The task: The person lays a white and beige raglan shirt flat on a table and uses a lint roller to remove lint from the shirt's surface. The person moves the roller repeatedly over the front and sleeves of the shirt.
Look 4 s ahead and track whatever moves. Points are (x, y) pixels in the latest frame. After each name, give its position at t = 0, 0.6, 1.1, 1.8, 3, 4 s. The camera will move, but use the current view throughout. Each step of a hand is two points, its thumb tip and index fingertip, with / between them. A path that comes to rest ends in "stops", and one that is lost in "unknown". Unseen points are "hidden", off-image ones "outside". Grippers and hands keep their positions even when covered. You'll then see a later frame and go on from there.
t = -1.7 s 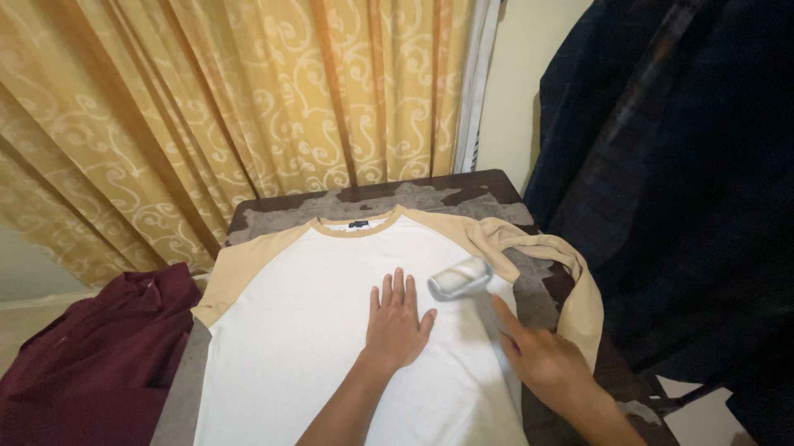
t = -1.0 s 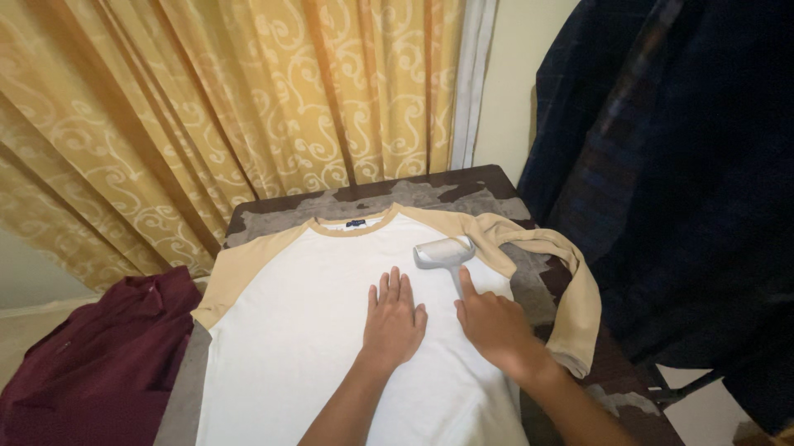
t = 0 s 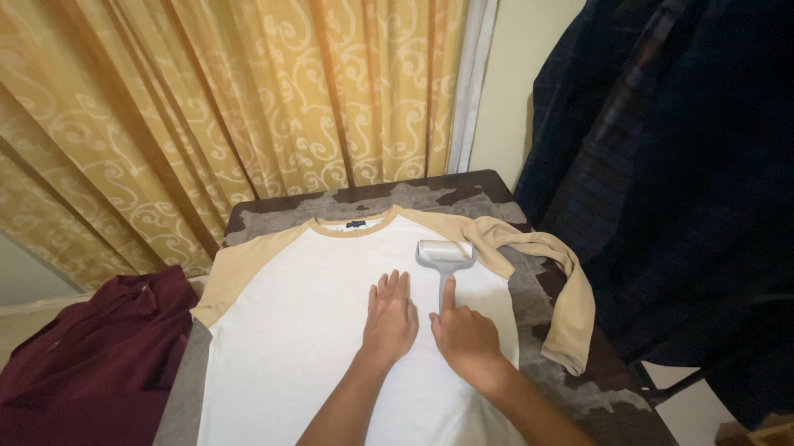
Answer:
white and beige raglan shirt: (360, 325) (360, 325) (362, 326) (366, 333) (370, 341) (368, 339)
left hand: (408, 304)/(403, 274) (421, 312)/(420, 283) (425, 312)/(423, 286) (425, 312)/(423, 286) (433, 328)/(420, 297) (428, 334)/(419, 301)
right hand: (431, 319)/(454, 280) (507, 300)/(527, 306) (517, 296)/(524, 302) (526, 343)/(537, 330) outside/(578, 414) outside/(609, 443)

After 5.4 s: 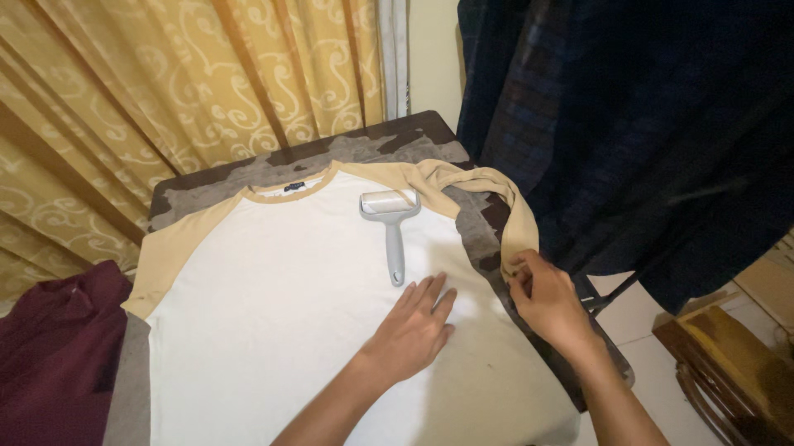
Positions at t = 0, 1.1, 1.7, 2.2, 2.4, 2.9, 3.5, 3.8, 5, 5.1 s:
gray lint roller: (392, 219) (392, 219) (392, 219) (392, 219) (392, 219) (388, 206) (427, 240) (440, 250) (426, 231) (427, 231)
white and beige raglan shirt: (325, 310) (325, 306) (320, 299) (319, 300) (322, 298) (312, 298) stops
left hand: (449, 330)/(448, 292) (468, 323)/(457, 276) (467, 316)/(456, 275) (481, 349)/(474, 290) (462, 352)/(470, 317) (351, 259)/(347, 239) (371, 269)/(354, 240) (392, 264)/(373, 234) (388, 269)/(374, 239) (387, 269)/(374, 239)
right hand: (513, 278)/(513, 263) (443, 220)/(456, 201) (407, 238)/(403, 223) (425, 233)/(424, 206) (436, 216)/(434, 195) (396, 240)/(399, 204) (455, 265)/(446, 234) (465, 280)/(458, 241) (446, 270)/(446, 233) (445, 269)/(446, 233)

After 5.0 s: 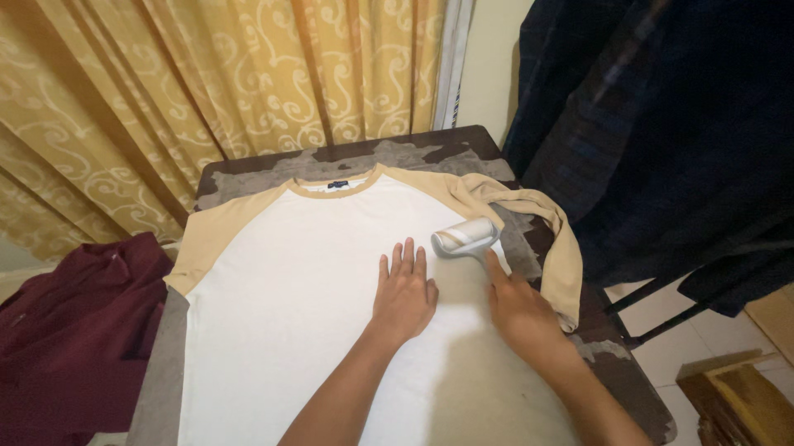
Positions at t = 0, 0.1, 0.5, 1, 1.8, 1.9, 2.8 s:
gray lint roller: (475, 250) (476, 250) (492, 294) (480, 272) (480, 273) (481, 274) (463, 282)
left hand: (430, 283)/(418, 251) (428, 283)/(418, 251) (427, 284)/(420, 252) (425, 284)/(419, 253) (426, 285)/(419, 253) (425, 284)/(419, 253) (407, 285)/(406, 251)
right hand: (491, 293)/(494, 255) (490, 292)/(494, 255) (501, 342)/(508, 292) (485, 321)/(494, 275) (485, 318)/(496, 279) (485, 319)/(497, 279) (471, 329)/(481, 284)

